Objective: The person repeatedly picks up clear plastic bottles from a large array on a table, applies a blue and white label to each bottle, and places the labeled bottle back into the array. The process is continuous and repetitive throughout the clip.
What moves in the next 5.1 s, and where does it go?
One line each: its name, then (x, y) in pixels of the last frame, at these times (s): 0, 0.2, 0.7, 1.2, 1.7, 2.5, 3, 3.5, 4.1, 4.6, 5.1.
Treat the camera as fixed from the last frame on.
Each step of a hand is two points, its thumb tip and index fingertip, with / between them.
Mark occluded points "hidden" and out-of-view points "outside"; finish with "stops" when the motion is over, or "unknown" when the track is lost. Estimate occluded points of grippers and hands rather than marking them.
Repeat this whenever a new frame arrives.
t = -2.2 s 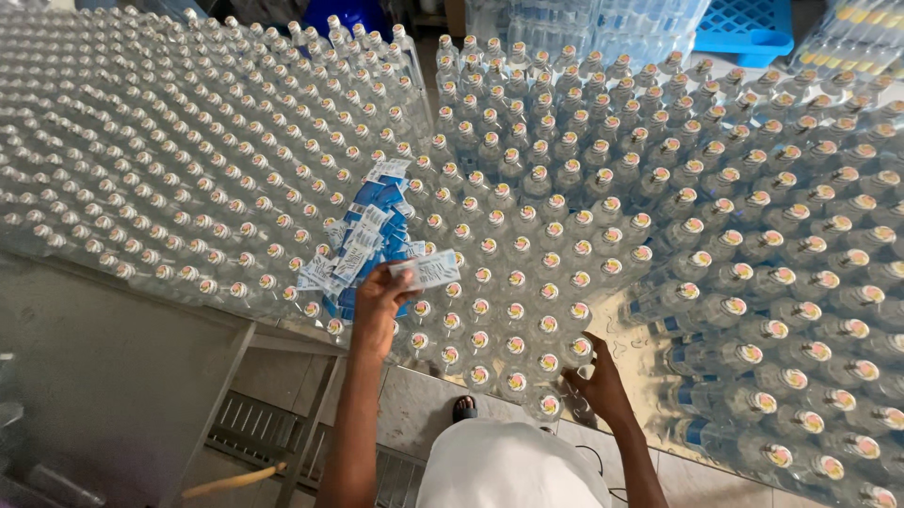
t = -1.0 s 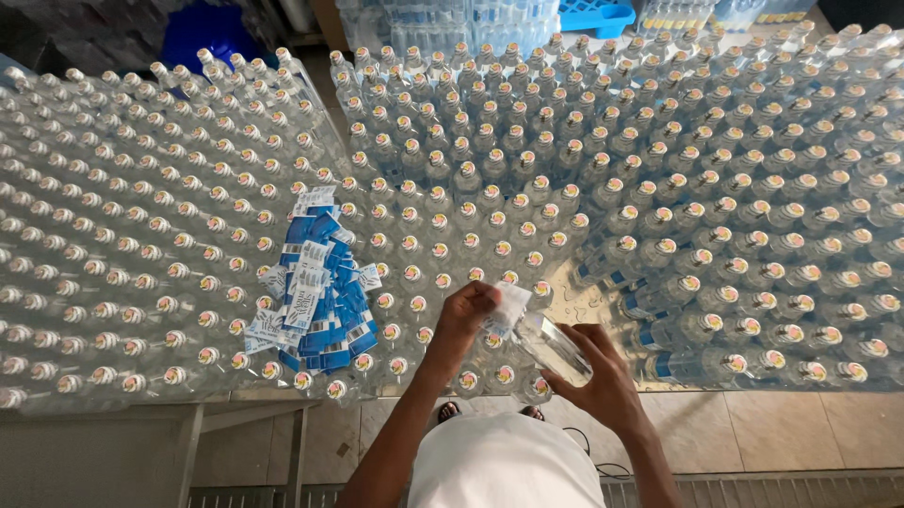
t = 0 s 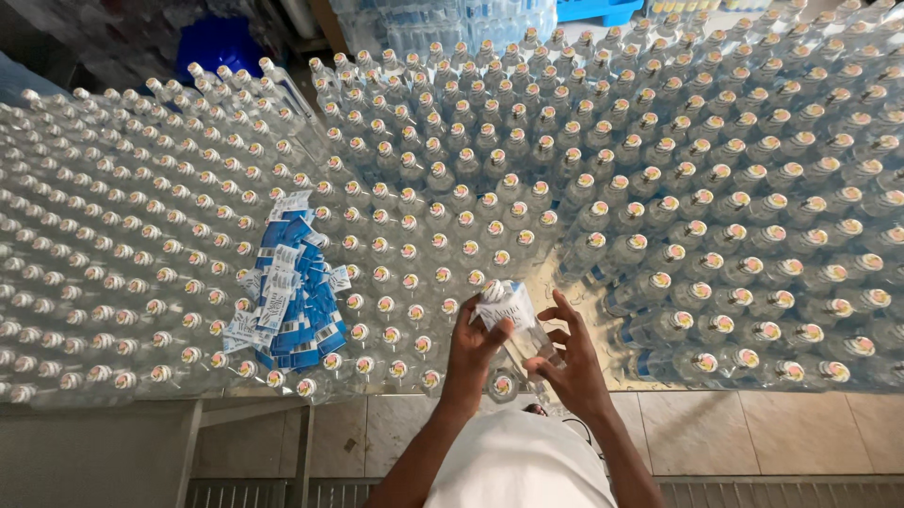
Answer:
clear capped bottle: (518, 327) (537, 321) (522, 309) (484, 312) (475, 313) (593, 336) (604, 288) hidden hidden hidden hidden
clear capped bottle: (501, 385) (501, 385) (501, 385) (501, 385) (501, 385) (501, 385) (501, 385) (501, 385) (501, 385) (513, 381) (521, 355)
blue and white label sleeve: (507, 309) (544, 341) (537, 343) (510, 358) (494, 360) (581, 345) hidden hidden hidden hidden hidden
blue and white label sleeve: hidden hidden hidden hidden hidden hidden hidden hidden (251, 295) (404, 299) (483, 316)
left hand: (508, 323)/(492, 292) (559, 358)/(544, 329) (535, 293)/(485, 245) (469, 276)/(431, 232) (466, 278)/(437, 226) (601, 359)/(587, 285) (333, 342)/(302, 317) (269, 304)/(240, 291) (243, 301)/(227, 293) (393, 301)/(388, 308) (471, 320)/(449, 329)
right hand: (529, 364)/(556, 293) (568, 352)/(573, 284) (520, 357)/(553, 280) (498, 369)/(528, 302) (480, 371)/(510, 309) (592, 332)/(607, 316) (612, 277)/(627, 270) (546, 334)/(551, 326) (551, 372)/(539, 346) (498, 397)/(516, 367) (512, 385)/(537, 335)

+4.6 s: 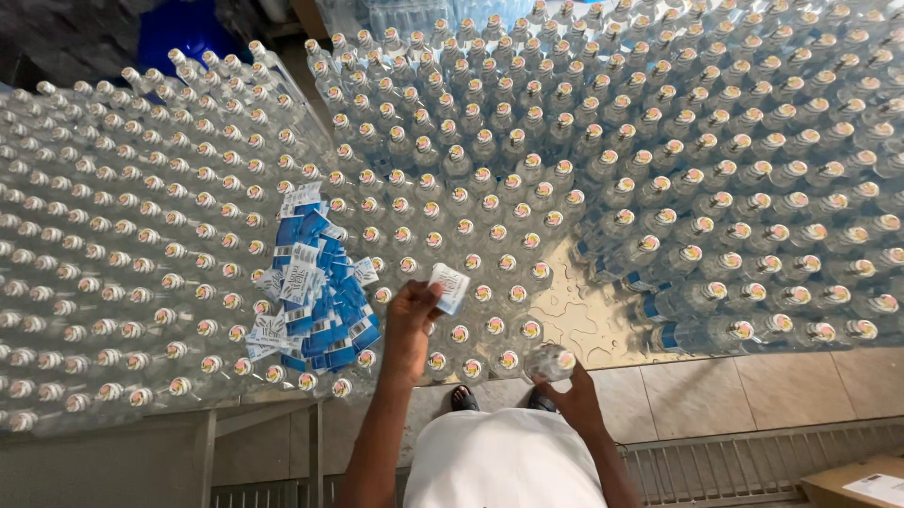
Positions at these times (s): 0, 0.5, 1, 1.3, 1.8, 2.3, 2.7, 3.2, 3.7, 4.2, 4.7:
clear capped bottle: (549, 364) (576, 338) (594, 317) (602, 318) (579, 305) (578, 328) (648, 387) (656, 296) hidden hidden hidden
blue and white label sleeve: (448, 288) (535, 300) (599, 325) (617, 338) (617, 342) (605, 372) hidden hidden hidden hidden hidden
left hand: (437, 291)/(430, 298) (524, 305)/(499, 316) (607, 335)/(574, 293) (620, 315)/(573, 259) (567, 264)/(512, 217) (589, 303)/(524, 232) (666, 437)/(656, 329) (495, 431)/(497, 429) (504, 427)/(492, 432) (450, 433)/(444, 442) (288, 280)/(251, 277)
right hand: (535, 381)/(550, 350) (567, 368)/(590, 316) (598, 354)/(632, 274) (606, 348)/(622, 271) (596, 361)/(612, 274) (623, 358)/(649, 293) (644, 387)/(638, 354) (662, 281)/(677, 272) (615, 302)/(619, 291) (577, 294)/(579, 285) (577, 323)/(581, 313)

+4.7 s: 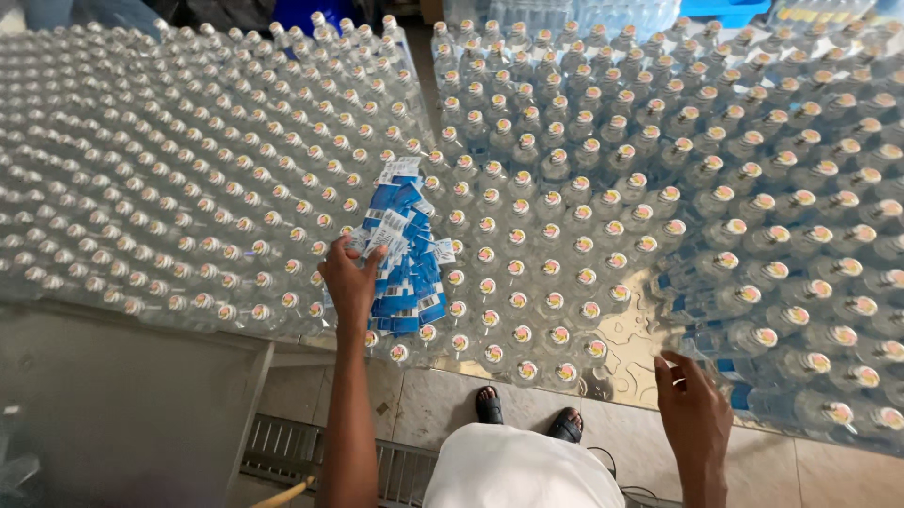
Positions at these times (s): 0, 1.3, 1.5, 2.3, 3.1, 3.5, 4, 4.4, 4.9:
clear capped bottle: (588, 351) (633, 363) (661, 372) (665, 346) (642, 344) (614, 332) (614, 336) (645, 349) (775, 431)
blue and white label sleeve: hidden (396, 236) (460, 238) (649, 310) (649, 372) (628, 379) (630, 387) (661, 400) hidden
left hand: (382, 249)/(349, 238) (388, 236)/(386, 229) (449, 239)/(431, 227) (658, 317)/(636, 274) (666, 334)/(634, 275) (622, 294)/(588, 240) (614, 291)/(586, 240) (654, 309)/(618, 247) (791, 461)/(788, 359)
right hand: (659, 363)/(663, 354) (611, 383)/(638, 359) (646, 393)/(671, 365) (653, 376)/(678, 323) (629, 377)/(683, 312) (600, 392)/(660, 320) (604, 399)/(663, 332) (627, 420)/(688, 344) (768, 427)/(767, 398)

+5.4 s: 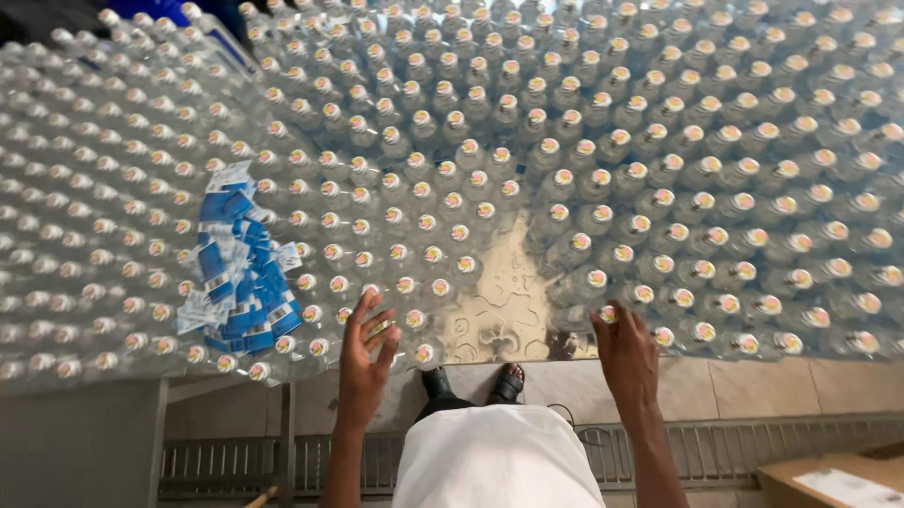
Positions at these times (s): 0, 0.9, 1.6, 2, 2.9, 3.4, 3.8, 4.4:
clear capped bottle: (507, 205) (507, 205) (507, 205) (507, 205) (508, 199) (506, 246) (501, 295) (495, 325)
blue and white label sleeve: hidden (177, 260) (268, 301) (344, 333) (370, 339) (355, 338) (384, 330) (415, 293)
left hand: (395, 332)/(370, 293) (188, 276)/(190, 261) (266, 307)/(255, 297) (342, 330)/(344, 315) (364, 346)/(361, 319) (353, 332)/(361, 317) (374, 324)/(374, 318) (400, 290)/(396, 298)
right hand: (594, 318)/(606, 305) (453, 333)/(460, 322) (404, 371)/(430, 331) (420, 369)/(440, 326) (495, 197)/(502, 172) (506, 243)/(519, 219) (489, 312)/(502, 269) (481, 348)/(505, 314)

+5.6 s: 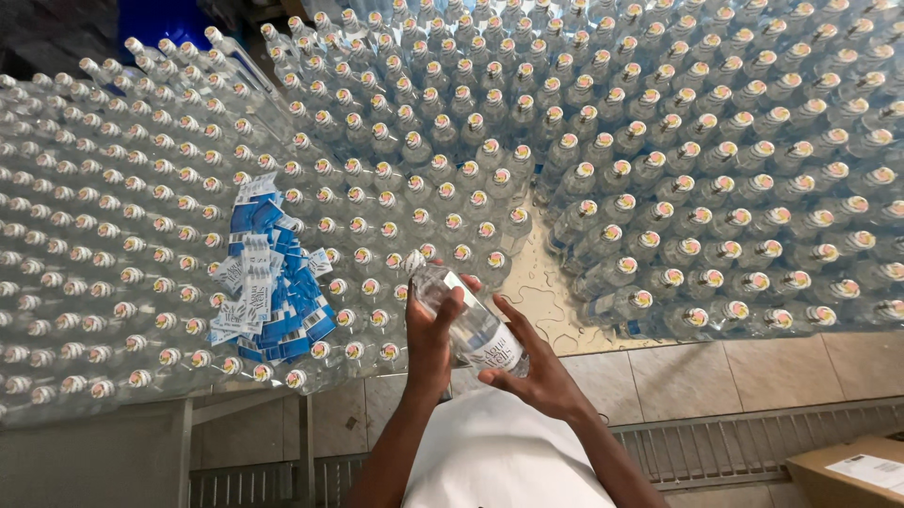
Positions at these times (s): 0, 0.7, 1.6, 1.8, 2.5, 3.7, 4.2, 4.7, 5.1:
clear capped bottle: (466, 315) (475, 320) (619, 346) (633, 339) (641, 335) stops
clear capped bottle: (514, 230) (514, 230) (514, 230) (514, 230) (514, 230) (524, 237) (524, 315) (488, 313) (476, 302)
blue and white label sleeve: (496, 349) (496, 365) (598, 340) (613, 334) hidden hidden hidden hidden hidden
blue and white label sleeve: hidden hidden hidden hidden hidden (268, 277) (390, 264) (455, 278) (489, 324)
left hand: (459, 289)/(443, 265) (478, 299)/(461, 262) (599, 377)/(592, 312) (592, 389)/(586, 337) (469, 330)/(477, 312) (266, 297)/(257, 292) (381, 255)/(385, 257) (456, 289)/(435, 260) (500, 343)/(486, 297)
right hand: (482, 372)/(496, 298) (473, 393)/(502, 310) (627, 349)/(645, 342) (640, 337)/(660, 332) (611, 341)/(647, 326) (507, 258)/(526, 227) (516, 339)/(536, 291) (488, 349)/(506, 293) (496, 338)/(521, 272)

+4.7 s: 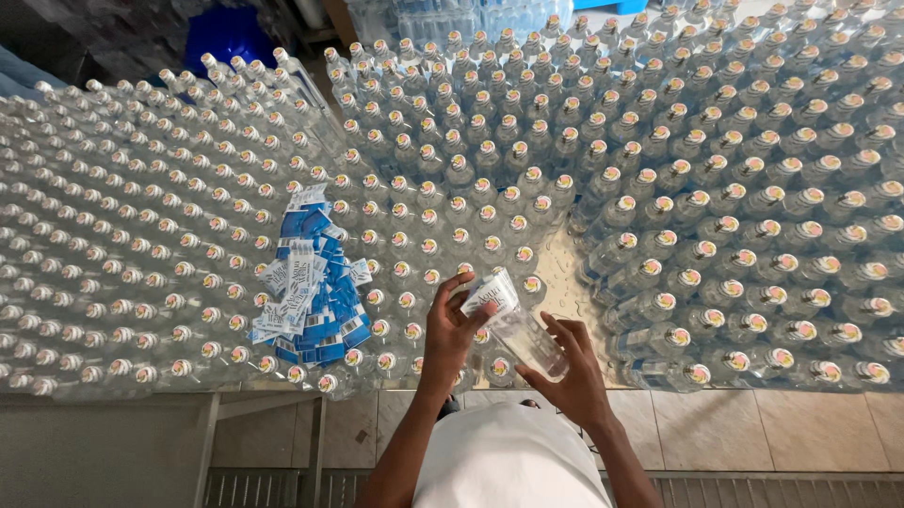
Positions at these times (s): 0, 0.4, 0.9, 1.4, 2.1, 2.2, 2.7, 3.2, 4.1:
clear capped bottle: (523, 333) (513, 321) (542, 350) (580, 353) (602, 310) (603, 315) hidden hidden hidden
clear capped bottle: (559, 198) (559, 198) (559, 198) (559, 198) (559, 198) (559, 198) (559, 198) (559, 198) (547, 309)
blue and white label sleeve: (493, 296) (524, 344) (543, 363) (553, 392) (589, 320) (588, 326) hidden hidden hidden
blue and white label sleeve: hidden hidden hidden hidden hidden hidden hidden (301, 270) (351, 280)
left hand: (493, 307)/(474, 277) (536, 364)/(521, 317) (559, 383)/(555, 343) (561, 411)/(568, 347) (470, 364)/(472, 324) (447, 356)/(450, 320) (340, 313)/(333, 295) (307, 283)/(279, 271) (338, 291)/(334, 277)
right hand: (519, 370)/(541, 315) (532, 358)/(559, 295) (522, 281)/(536, 278) (604, 286)/(611, 289) (605, 291)/(616, 287) (607, 298)/(616, 293) (611, 326)/(629, 300) (568, 211)/(574, 200) (551, 299)/(561, 289)

